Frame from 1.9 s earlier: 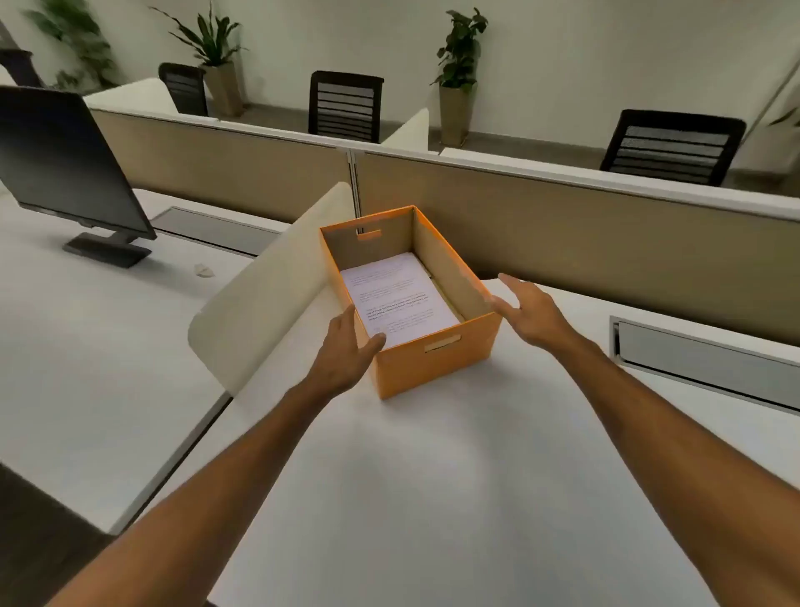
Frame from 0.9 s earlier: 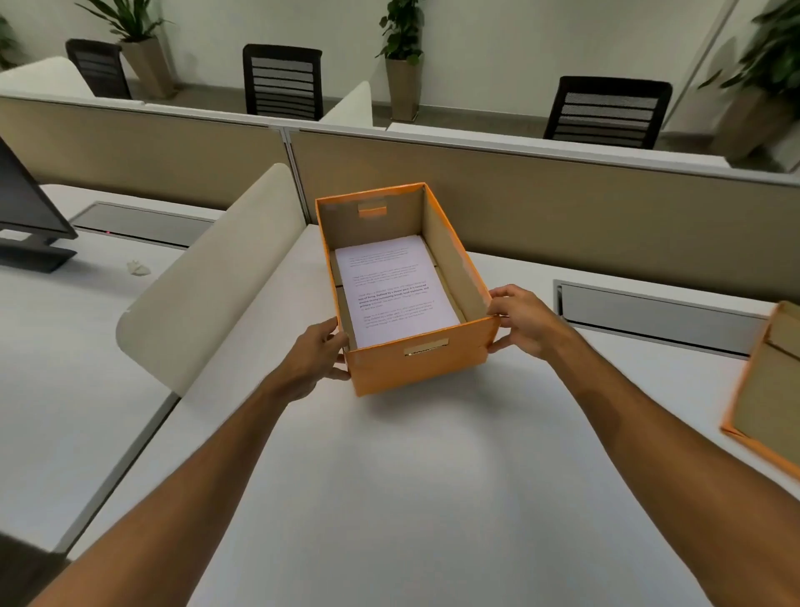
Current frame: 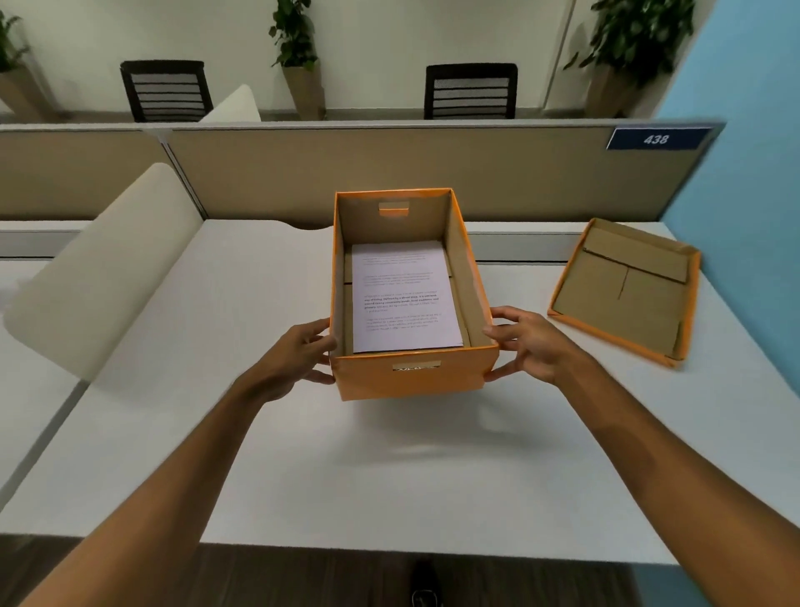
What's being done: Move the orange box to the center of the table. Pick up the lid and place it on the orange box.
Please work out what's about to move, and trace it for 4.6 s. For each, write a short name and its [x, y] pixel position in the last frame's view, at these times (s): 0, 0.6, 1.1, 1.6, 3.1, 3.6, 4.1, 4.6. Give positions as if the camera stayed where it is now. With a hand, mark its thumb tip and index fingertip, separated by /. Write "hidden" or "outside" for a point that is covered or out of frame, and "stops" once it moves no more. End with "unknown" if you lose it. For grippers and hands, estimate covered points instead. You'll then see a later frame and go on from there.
orange cardboard box: [406, 297] [439, 350] [443, 367] [426, 348] stops
orange box lid: [626, 289] [626, 289] [626, 289] [626, 289] [611, 294] [600, 302] [601, 294] [581, 269]
left hand: [339, 336]/[348, 319] [362, 399]/[371, 376] [370, 420]/[368, 392] [374, 407]/[355, 383] [595, 294]/[573, 274] [565, 307]/[553, 303] [581, 289]/[578, 293] [595, 271]/[592, 266]
right hand: [482, 331]/[480, 315] [523, 405]/[514, 384] [531, 422]/[515, 404] [535, 411]/[526, 410] [687, 320]/[691, 308] [693, 343]/[691, 334] [707, 347]/[698, 330] [680, 331]/[678, 320]

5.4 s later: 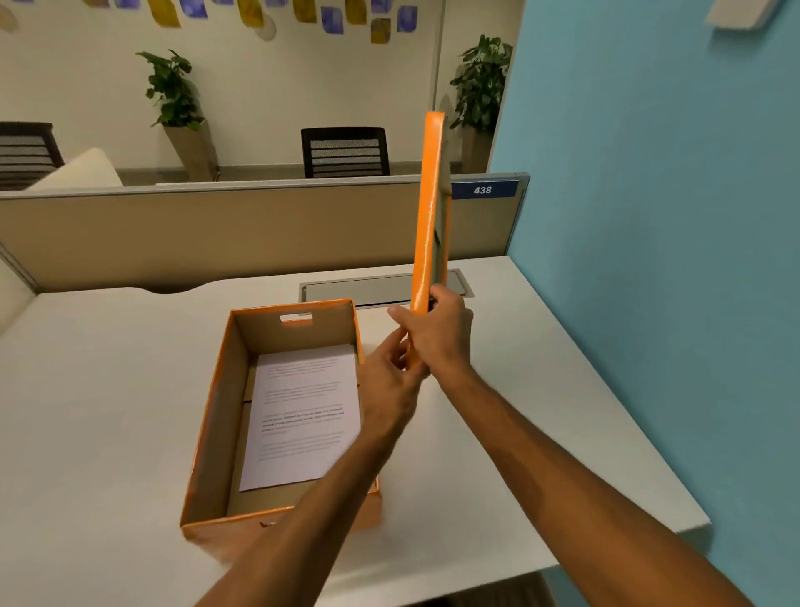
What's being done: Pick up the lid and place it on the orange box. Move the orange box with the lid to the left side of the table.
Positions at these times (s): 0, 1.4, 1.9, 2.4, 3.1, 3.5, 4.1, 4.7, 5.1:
orange box lid: [430, 232] [263, 341] [272, 389] [276, 402] [280, 406] [284, 399] [292, 396] stops
left hand: [435, 350]/[413, 319] [192, 412]/[182, 398] [200, 454]/[193, 442] [204, 464]/[200, 453] [213, 452]/[214, 438] [218, 395]/[217, 387] [225, 333]/[231, 340] [233, 333]/[229, 344] [232, 349]/[218, 342]
right hand: [393, 303]/[410, 307] [353, 360]/[363, 345] [355, 396]/[362, 390] [357, 410]/[362, 405] [356, 401]/[365, 399] [355, 364]/[358, 369] [346, 312]/[346, 323] [347, 310]/[352, 326] [346, 323]/[351, 329]

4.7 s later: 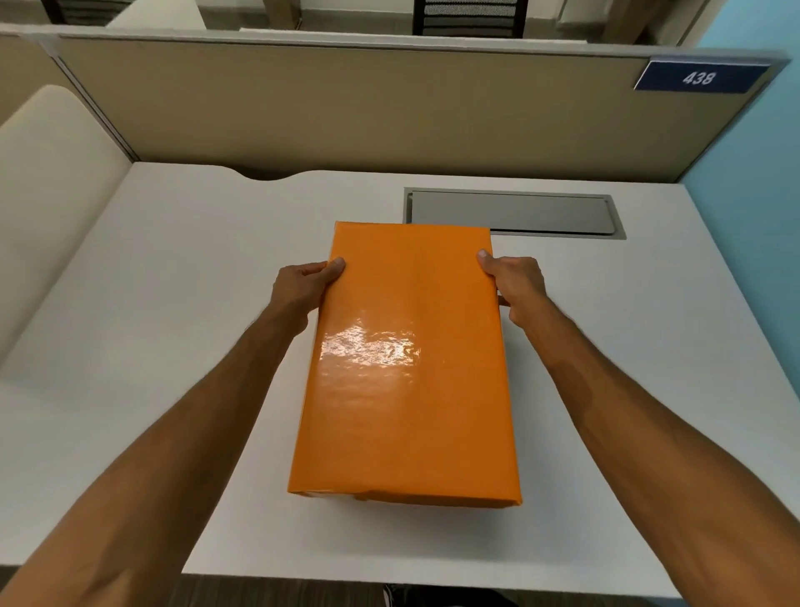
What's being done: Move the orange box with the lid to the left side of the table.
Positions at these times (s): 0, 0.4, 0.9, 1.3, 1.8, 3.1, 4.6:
orange cardboard box: [404, 522] [404, 522] [404, 522] [402, 521] [400, 507] [125, 347] [62, 275]
orange box lid: [409, 357] [408, 356] [409, 361] [408, 363] [399, 349] [141, 224] [93, 182]
left hand: [343, 259]/[334, 267] [343, 282]/[324, 265] [328, 377]/[313, 338] [329, 378]/[313, 342] [330, 374]/[306, 331] [72, 251]/[53, 219] [34, 195]/[17, 171]
right hand: [483, 249]/[482, 268] [484, 269]/[482, 273] [486, 375]/[504, 333] [490, 378]/[507, 344] [471, 382]/[489, 334] [199, 241]/[243, 211] [149, 194]/[183, 182]

